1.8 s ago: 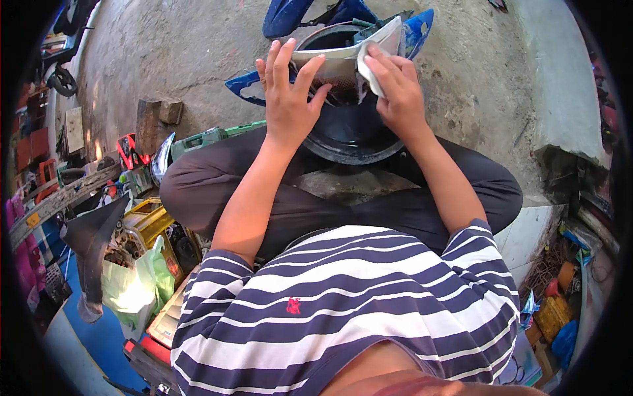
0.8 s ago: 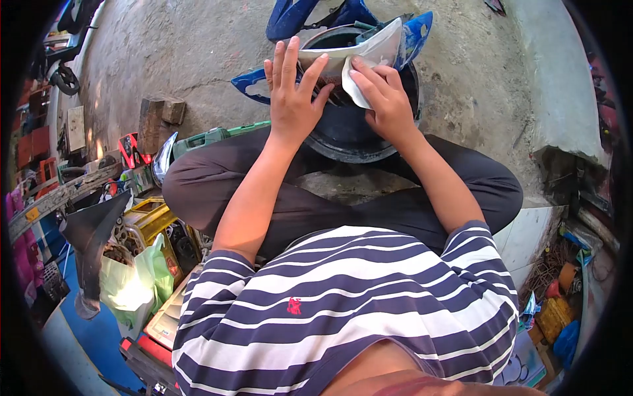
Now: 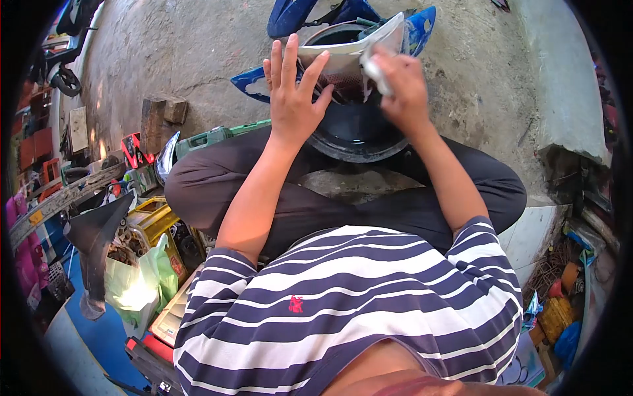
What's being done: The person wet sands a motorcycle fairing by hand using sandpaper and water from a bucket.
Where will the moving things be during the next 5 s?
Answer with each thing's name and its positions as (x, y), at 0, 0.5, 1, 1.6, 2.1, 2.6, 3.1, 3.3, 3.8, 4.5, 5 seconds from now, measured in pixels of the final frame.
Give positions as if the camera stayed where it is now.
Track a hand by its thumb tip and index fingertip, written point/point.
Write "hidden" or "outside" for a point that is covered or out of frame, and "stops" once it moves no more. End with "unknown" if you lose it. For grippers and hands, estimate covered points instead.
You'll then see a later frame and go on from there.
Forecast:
folded sandpaper: (373, 69) (373, 66) (392, 56) (388, 54) (391, 48) (392, 46) (392, 39) (395, 40) (401, 38) (397, 42) (395, 39)
right hand: (385, 86)/(374, 56) (385, 79)/(376, 57) (393, 66)/(389, 42) (387, 61)/(387, 34) (392, 57)/(392, 29) (392, 53)/(391, 23) (392, 46)/(391, 21) (396, 45)/(393, 16) (396, 43)/(395, 19) (394, 49)/(390, 19) (398, 51)/(388, 19)

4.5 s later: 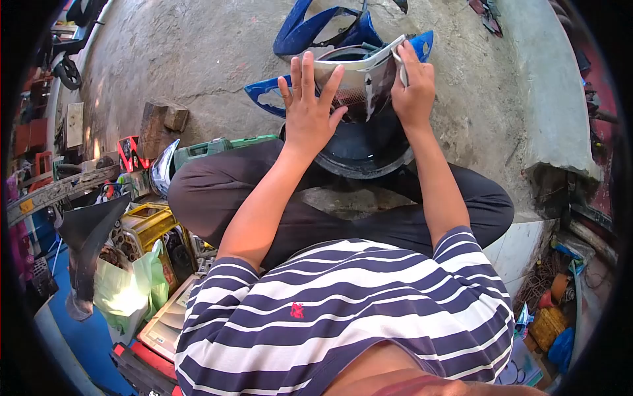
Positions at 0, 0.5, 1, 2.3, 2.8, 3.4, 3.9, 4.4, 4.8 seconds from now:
folded sandpaper: (402, 69) (400, 66) (387, 75) (405, 68) (389, 77) (387, 75) (402, 70) (394, 69) (404, 65)
right hand: (398, 75)/(398, 47) (401, 77)/(395, 48) (394, 86)/(384, 58) (404, 72)/(398, 42) (398, 82)/(388, 55) (393, 84)/(382, 57) (398, 74)/(390, 46) (396, 80)/(389, 52) (403, 72)/(398, 44)

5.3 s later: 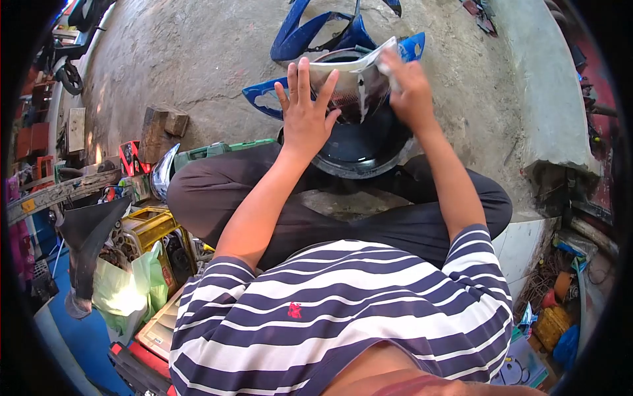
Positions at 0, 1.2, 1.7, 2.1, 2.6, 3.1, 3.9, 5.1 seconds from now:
folded sandpaper: (387, 71) (371, 83) (400, 63) (390, 64) (376, 79) (390, 67) (373, 82) (393, 63)
right hand: (394, 85)/(383, 55) (383, 90)/(368, 63) (402, 66)/(390, 40) (394, 74)/(383, 48) (387, 86)/(368, 61) (393, 75)/(385, 48) (387, 85)/(369, 58) (395, 72)/(382, 47)

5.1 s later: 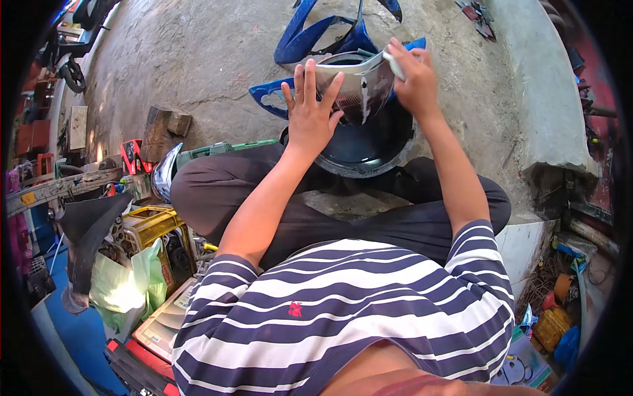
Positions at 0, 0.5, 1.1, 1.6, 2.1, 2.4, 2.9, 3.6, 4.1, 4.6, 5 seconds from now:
folded sandpaper: (394, 65) (375, 86) (370, 93) (397, 72) (381, 81) (385, 83) (379, 85) (406, 106) (377, 147) (361, 136) (358, 137)
right hand: (396, 74)/(383, 49) (388, 91)/(370, 68) (384, 100)/(364, 76) (395, 83)/(384, 57) (393, 86)/(378, 59) (394, 89)/(378, 64) (385, 91)/(373, 68) (401, 103)/(396, 96) (377, 153)/(369, 144) (369, 146)/(367, 137) (366, 147)/(364, 135)

